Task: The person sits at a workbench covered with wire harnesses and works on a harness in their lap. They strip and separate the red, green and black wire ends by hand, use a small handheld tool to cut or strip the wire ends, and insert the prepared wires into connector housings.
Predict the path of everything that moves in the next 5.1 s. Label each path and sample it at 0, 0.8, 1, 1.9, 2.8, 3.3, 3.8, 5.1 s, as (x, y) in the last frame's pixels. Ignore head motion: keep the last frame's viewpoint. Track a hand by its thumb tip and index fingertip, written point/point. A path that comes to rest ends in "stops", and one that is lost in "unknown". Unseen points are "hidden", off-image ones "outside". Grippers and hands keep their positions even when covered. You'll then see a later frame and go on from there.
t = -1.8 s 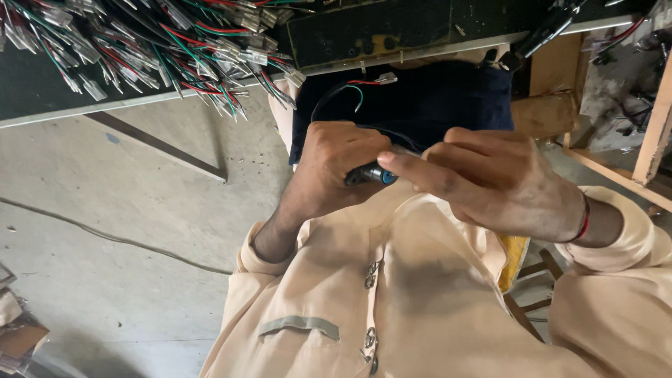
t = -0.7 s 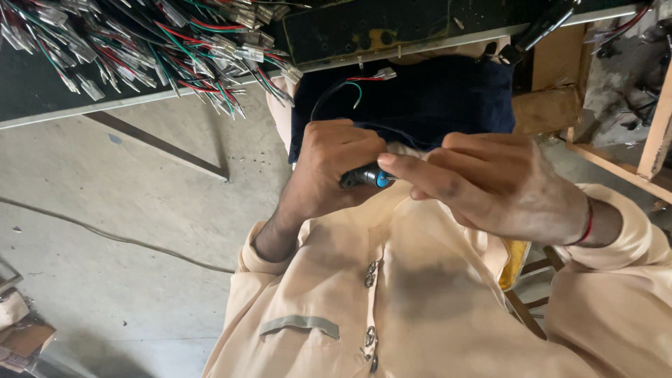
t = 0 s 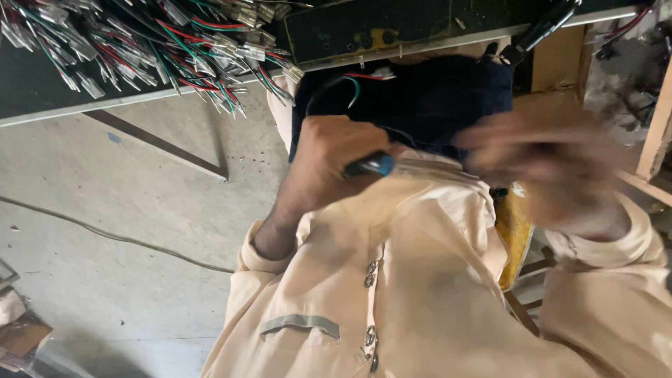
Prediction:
black wire harness with blue-tipped switch: (362, 166) (381, 174) (391, 144) (185, 146) hidden hidden hidden hidden
black wire harness with red and green leads: hidden hidden hidden hidden hidden (421, 84) (372, 125) (414, 170)
left hand: (395, 164)/(382, 158) (389, 178)/(389, 159) (399, 158)/(398, 140) outside (386, 94)/(398, 54) (347, 88)/(359, 47) (381, 127)/(389, 122) (403, 158)/(420, 160)
right hand: (482, 162)/(486, 99) (425, 169)/(385, 168) (422, 154)/(395, 124) (289, 162)/(265, 131) unknown

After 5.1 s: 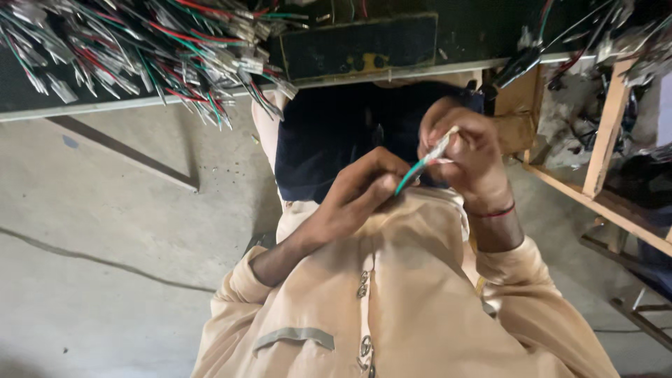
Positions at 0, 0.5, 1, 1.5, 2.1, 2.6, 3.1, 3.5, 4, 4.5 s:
black wire harness with red and green leads: (401, 187) (396, 154) (379, 148) (384, 152) (368, 150) (355, 167) (371, 159) stops
left hand: (391, 175)/(406, 177) (391, 159)/(391, 151) (382, 153)/(380, 145) (377, 144)/(382, 119) (366, 142)/(374, 128) (345, 125)/(356, 121) (355, 108)/(361, 108) (369, 103)/(371, 114) (341, 106)/(358, 99) (351, 110)/(352, 104)
right hand: (445, 145)/(431, 144) (450, 131)/(441, 125) (439, 138)/(441, 126) (417, 132)/(403, 138) (390, 134)/(392, 128) (396, 130)/(386, 120) (396, 79)/(391, 89) (392, 83)/(385, 89) stops

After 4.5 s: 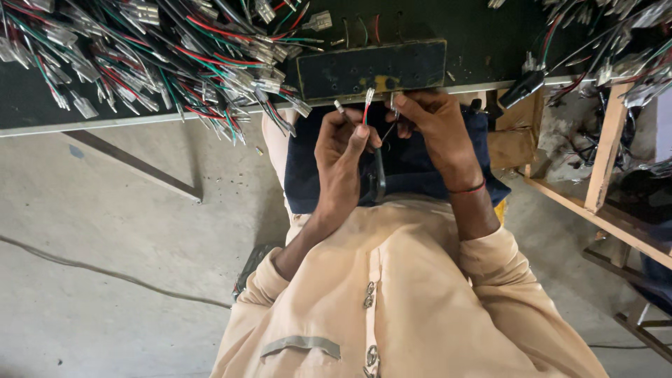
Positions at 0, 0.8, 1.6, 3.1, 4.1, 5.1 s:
left hand: (361, 128)/(362, 122) (371, 115)/(381, 123) (375, 107)/(382, 119) (366, 121)/(365, 128) (355, 119)/(355, 119) (350, 114)/(352, 120)
right hand: (400, 98)/(391, 106) (398, 100)/(391, 107) (392, 110)/(384, 113) (386, 104)/(380, 103) (384, 105)/(378, 104) (401, 106)/(382, 118)

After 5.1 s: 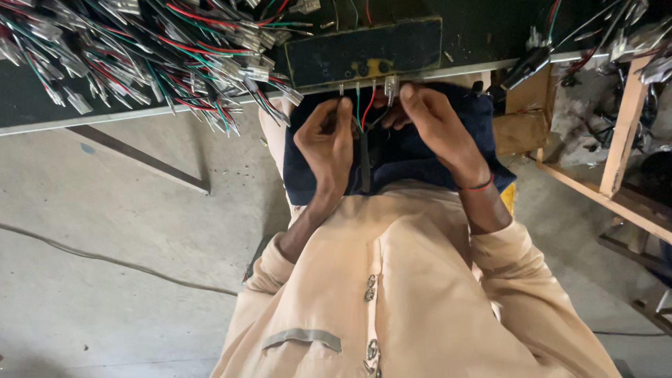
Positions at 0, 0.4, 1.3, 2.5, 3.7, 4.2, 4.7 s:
black wire harness with red and green leads: (364, 160) (364, 161) (384, 149) (348, 151) (342, 142) stops
left hand: (346, 101)/(349, 108) (347, 101)/(350, 107) (379, 151)/(373, 133) (436, 150)/(438, 139) (429, 141)/(424, 135) (437, 141)/(429, 135) (436, 149)/(432, 145)
right hand: (397, 91)/(380, 104) (388, 97)/(374, 99) (427, 136)/(425, 127) (457, 137)/(457, 167) (381, 91)/(376, 100) (446, 136)/(451, 115) (446, 159)/(457, 144)

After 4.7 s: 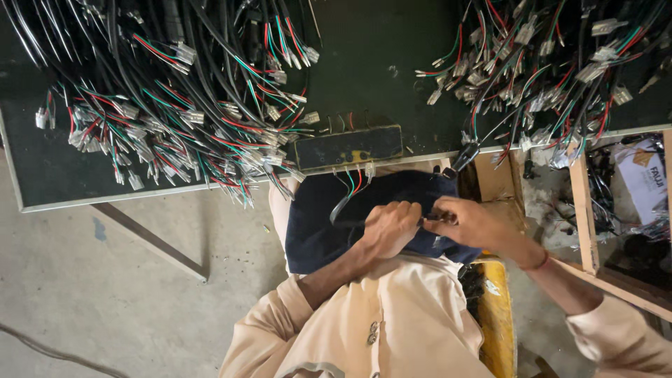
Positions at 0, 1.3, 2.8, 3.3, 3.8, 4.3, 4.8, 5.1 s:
black wire harness with red and green leads: (338, 215) (340, 218) (295, 200) hidden hidden hidden hidden hidden
black wire harness with red and green leads: hidden hidden hidden hidden hidden (411, 137) (400, 216) (408, 249)
left hand: (415, 221)/(411, 217) (431, 221)/(417, 218) (322, 209)/(320, 186) unknown
right hand: (423, 228)/(432, 217) (468, 237)/(475, 220) (313, 273)/(298, 251) (355, 26)/outside (561, 30)/(587, 19) (448, 156)/(448, 131) (413, 212)/(411, 206) (431, 255)/(418, 244)

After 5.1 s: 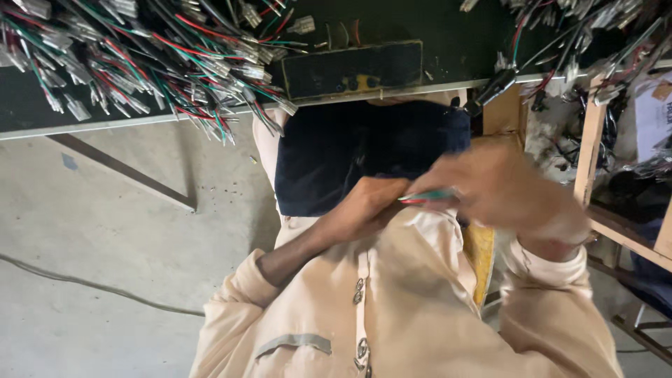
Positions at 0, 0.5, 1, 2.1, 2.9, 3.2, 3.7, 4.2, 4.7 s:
black wire harness with red and green leads: (415, 197) (354, 163) (374, 149) (385, 160) (378, 167) (383, 168) (382, 158) (390, 153) (391, 158)
left hand: (408, 207)/(421, 176) (363, 173)/(377, 167) (372, 147)/(380, 140) (386, 160)/(378, 153) (384, 156)/(382, 150) (382, 155)/(382, 152) (383, 155)/(381, 149) (394, 151)/(389, 146) (386, 150)/(389, 146)
right hand: (441, 204)/(428, 192) (430, 149)/(418, 123) (424, 123)/(402, 124) (396, 133)/(388, 128) (423, 130)/(411, 123) (406, 139)/(393, 146) (395, 147)/(391, 155) (410, 143)/(404, 150) (405, 135)/(397, 135)

